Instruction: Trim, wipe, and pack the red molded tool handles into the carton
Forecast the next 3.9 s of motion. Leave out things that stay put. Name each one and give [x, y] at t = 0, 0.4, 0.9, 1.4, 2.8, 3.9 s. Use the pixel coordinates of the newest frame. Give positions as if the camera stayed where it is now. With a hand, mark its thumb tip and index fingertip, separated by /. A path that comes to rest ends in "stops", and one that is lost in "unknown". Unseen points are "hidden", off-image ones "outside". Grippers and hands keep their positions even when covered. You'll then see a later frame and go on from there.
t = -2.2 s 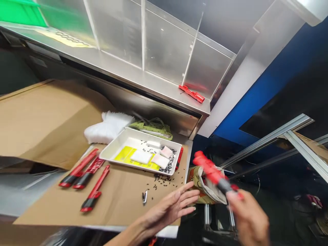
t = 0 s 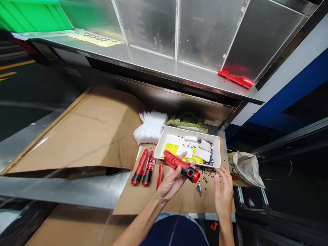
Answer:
red and black tool handle: [181, 167] [178, 169] [189, 181] [193, 191] [197, 197] [201, 198]
metal nail clipper: [199, 188] [207, 188] [223, 189] [207, 222] [207, 229] [214, 232]
left hand: [182, 165]/[183, 151] [177, 159]/[186, 163] [189, 171]/[195, 164] [194, 181]/[203, 169] [200, 188]/[208, 174] [204, 190]/[211, 174]
right hand: [215, 177]/[213, 173] [198, 187]/[197, 186] [222, 194]/[230, 185] [208, 235]/[216, 234] outside [214, 244]/[217, 242]

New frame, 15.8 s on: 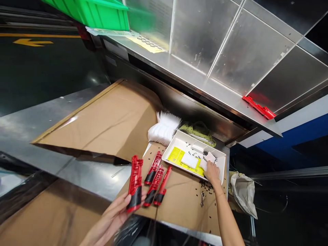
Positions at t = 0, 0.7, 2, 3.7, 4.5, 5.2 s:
red and black tool handle: [135, 183] [199, 182] [202, 191] [205, 188] [202, 192] [198, 190]
white wiping pad: [206, 165] [216, 175] [209, 186] [219, 190] [234, 170] [234, 168]
left hand: [133, 192]/[142, 186] [197, 187]/[195, 174] [203, 205]/[201, 186] [199, 197]/[189, 170] [197, 201]/[200, 182] [196, 198]/[193, 182]
right hand: [203, 164]/[206, 162] [218, 184]/[216, 167] [214, 190]/[209, 177] [220, 202]/[218, 189] [230, 181]/[226, 167] [229, 178]/[225, 165]

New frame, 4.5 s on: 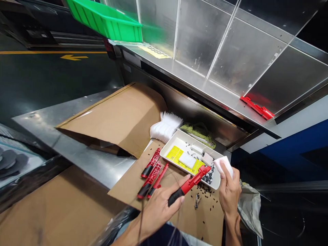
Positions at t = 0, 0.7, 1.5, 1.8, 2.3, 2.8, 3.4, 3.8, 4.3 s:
red and black tool handle: [188, 185] [185, 183] [185, 187] [187, 187] [183, 187] [180, 183] [174, 183] [170, 191] [183, 200]
white wiping pad: [224, 167] [225, 165] [199, 178] [210, 170] [204, 175] [200, 165] [227, 163] [219, 169] [209, 171]
left hand: [182, 193]/[189, 176] [181, 189]/[184, 176] [181, 183]/[185, 190] [185, 186]/[186, 179] [184, 185]/[186, 178] [180, 184]/[183, 175] [170, 185]/[175, 175] [169, 201]/[173, 186] [152, 166]/[146, 161]
right hand: [218, 177]/[216, 164] [219, 175]/[217, 162] [202, 184]/[201, 169] [209, 179]/[207, 166] [205, 179]/[201, 166] [199, 179]/[197, 166] [227, 172]/[225, 160] [219, 177]/[220, 165] [208, 177]/[211, 165]

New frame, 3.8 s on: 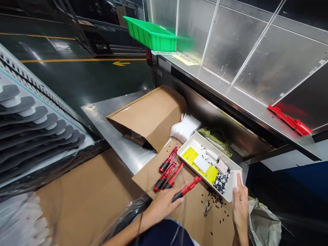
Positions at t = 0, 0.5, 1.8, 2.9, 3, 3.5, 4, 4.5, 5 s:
red and black tool handle: [186, 189] [198, 201] stops
red and black tool handle: [169, 159] [169, 159] [193, 187] [199, 188] [199, 189] [202, 189] [203, 187] [202, 195] [201, 190]
white wiping pad: [236, 179] [224, 179] [214, 172] [222, 172] [220, 178] [220, 174] [220, 179] [212, 188] [212, 187]
left hand: [183, 199]/[187, 185] [170, 162]/[165, 156] [188, 172]/[201, 186] [197, 179]/[198, 182] [199, 182]/[201, 182] [204, 186]/[204, 181] [205, 196]/[204, 184] [206, 202]/[206, 199] [203, 198]/[204, 188]
right hand: [236, 187]/[237, 175] [224, 185]/[227, 173] [208, 188]/[205, 172] [221, 181]/[226, 167] [221, 181]/[223, 171] [225, 183]/[219, 180] [224, 183]/[217, 181] [216, 186]/[210, 189] [217, 185]/[211, 187]

